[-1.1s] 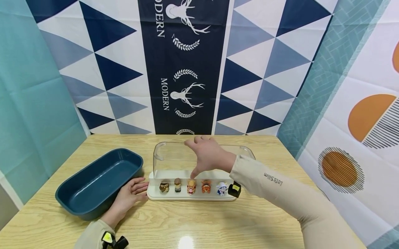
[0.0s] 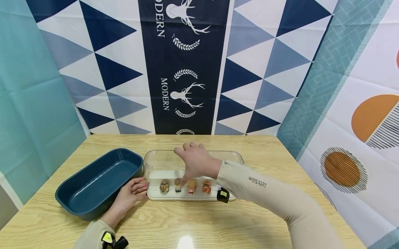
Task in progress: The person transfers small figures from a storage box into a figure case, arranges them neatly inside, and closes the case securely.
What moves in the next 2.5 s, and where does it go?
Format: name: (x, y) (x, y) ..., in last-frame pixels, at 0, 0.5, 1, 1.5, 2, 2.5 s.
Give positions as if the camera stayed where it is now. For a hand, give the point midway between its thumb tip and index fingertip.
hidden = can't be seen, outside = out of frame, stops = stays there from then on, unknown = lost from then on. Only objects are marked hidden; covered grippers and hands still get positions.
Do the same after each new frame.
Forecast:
clear plastic case lid: (193, 171) (194, 172) (195, 172) (195, 176) stops
right hand: (184, 169) (184, 170) (185, 170) (185, 175) (185, 177) (184, 178)

